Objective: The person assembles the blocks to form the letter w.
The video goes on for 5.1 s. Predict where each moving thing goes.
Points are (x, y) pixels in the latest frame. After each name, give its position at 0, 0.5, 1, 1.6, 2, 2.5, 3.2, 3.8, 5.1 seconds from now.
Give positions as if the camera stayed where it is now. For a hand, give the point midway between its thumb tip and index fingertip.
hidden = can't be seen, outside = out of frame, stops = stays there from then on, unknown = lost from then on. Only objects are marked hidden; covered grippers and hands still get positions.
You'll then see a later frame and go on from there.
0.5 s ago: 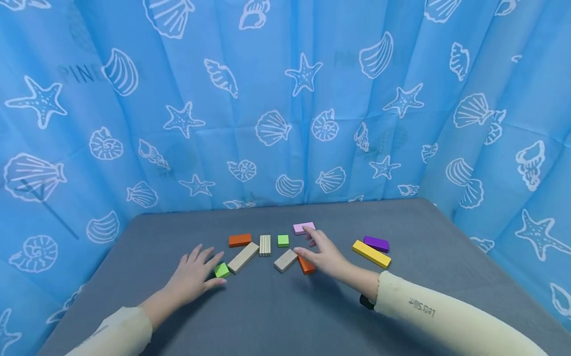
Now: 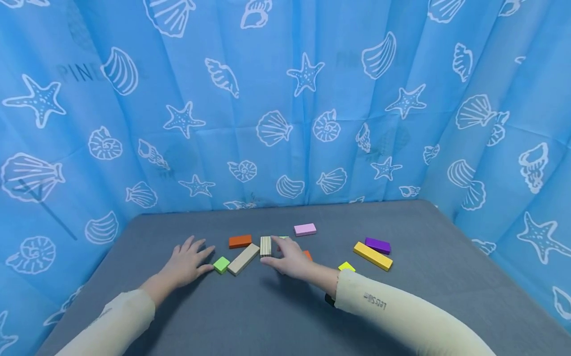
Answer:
orange rectangular block: (240, 241) (240, 241) (242, 241) (238, 248) (227, 270) (219, 265) stops
long plain wooden block: (244, 258) (244, 258) (241, 259) (254, 264) (259, 281) (248, 295) (250, 293) (234, 292) (232, 290)
green square block: (221, 264) (221, 264) (221, 264) (221, 263) (221, 262) (230, 243) stops
left hand: (220, 258) (240, 243) (243, 242) (240, 256) (230, 281) (226, 276) (233, 261) (227, 261) (226, 263)
right hand: (271, 248) (250, 259) (249, 261) (261, 270) (266, 285) (255, 296) (253, 285) (238, 287) (235, 286)

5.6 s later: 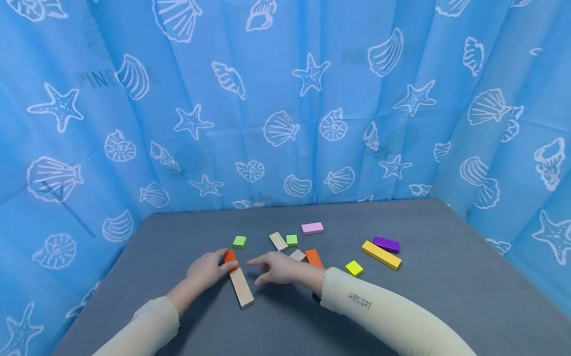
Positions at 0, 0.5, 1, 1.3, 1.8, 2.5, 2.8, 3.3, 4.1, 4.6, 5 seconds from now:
green square block: (292, 240) (292, 240) (292, 240) (291, 240) (294, 238) (287, 278) (283, 296) (280, 296) (261, 305) stops
left hand: (238, 259) (241, 274) stops
right hand: (257, 273) (305, 246) (299, 239) (297, 241) (301, 240) (294, 279) (290, 294) (286, 302) (269, 309) (273, 294) (288, 247)

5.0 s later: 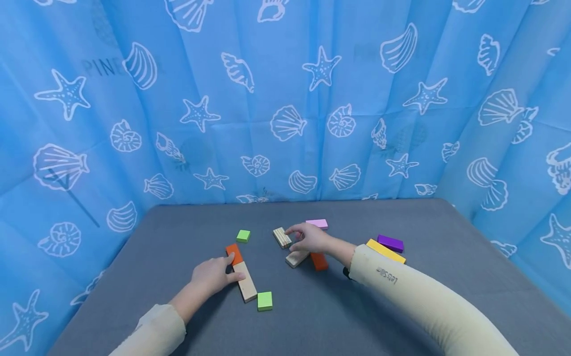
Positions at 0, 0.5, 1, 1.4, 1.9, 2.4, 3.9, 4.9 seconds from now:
striped wooden block: (282, 237) (282, 237) (282, 237) (283, 232) (278, 255) (280, 268) (279, 279) (278, 279)
right hand: (293, 243) (288, 235) (288, 238) (290, 235) (284, 257) (287, 271) (284, 279) (284, 274)

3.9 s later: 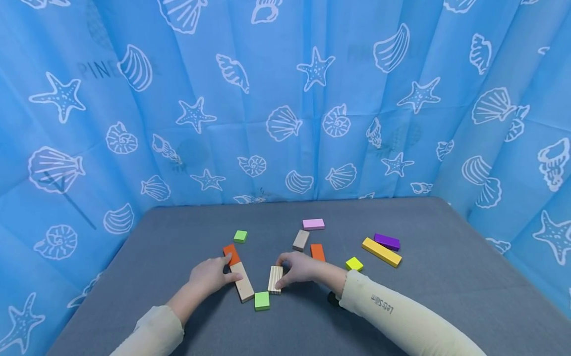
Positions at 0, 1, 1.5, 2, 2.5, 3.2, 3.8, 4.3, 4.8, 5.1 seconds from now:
short plain wooden block: (301, 239) (301, 239) (301, 239) (301, 239) (304, 240) (302, 239) (290, 249) (285, 249) stops
left hand: (242, 268) (241, 267) (250, 265) (272, 280) (250, 273) (242, 269) stops
right hand: (281, 279) (281, 274) (293, 253) (309, 238) (311, 239) (307, 239) (294, 248) (289, 250) stops

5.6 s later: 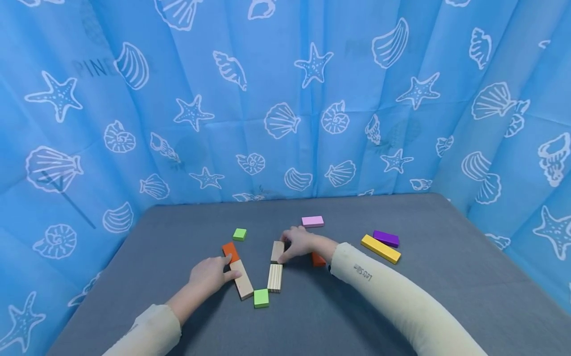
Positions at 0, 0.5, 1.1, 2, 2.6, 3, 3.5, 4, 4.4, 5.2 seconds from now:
green square block: (239, 233) (239, 233) (239, 233) (239, 233) (240, 233) (245, 229) (269, 226) (286, 233) (290, 239) (289, 240)
left hand: (241, 267) (241, 267) (241, 267) (243, 268) (243, 267) (243, 267) (274, 265) (285, 269) stops
right hand: (285, 253) (283, 252) (284, 252) (253, 232) (242, 236) (248, 231) (273, 228) (290, 235) (294, 240) (295, 241)

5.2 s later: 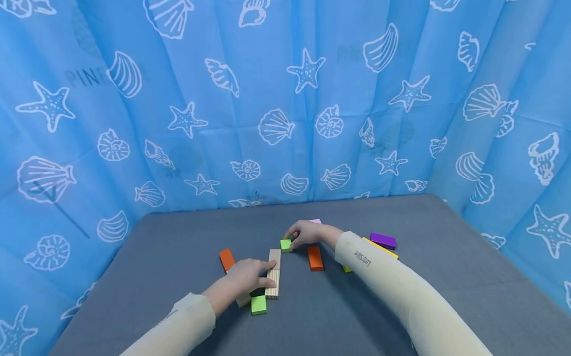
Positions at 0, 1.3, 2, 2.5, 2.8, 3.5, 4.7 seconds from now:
orange rectangular block: (315, 258) (315, 258) (314, 257) (303, 259) stops
right hand: (292, 245) (312, 246) (321, 258) (310, 258) (308, 259) (306, 257) (327, 224)

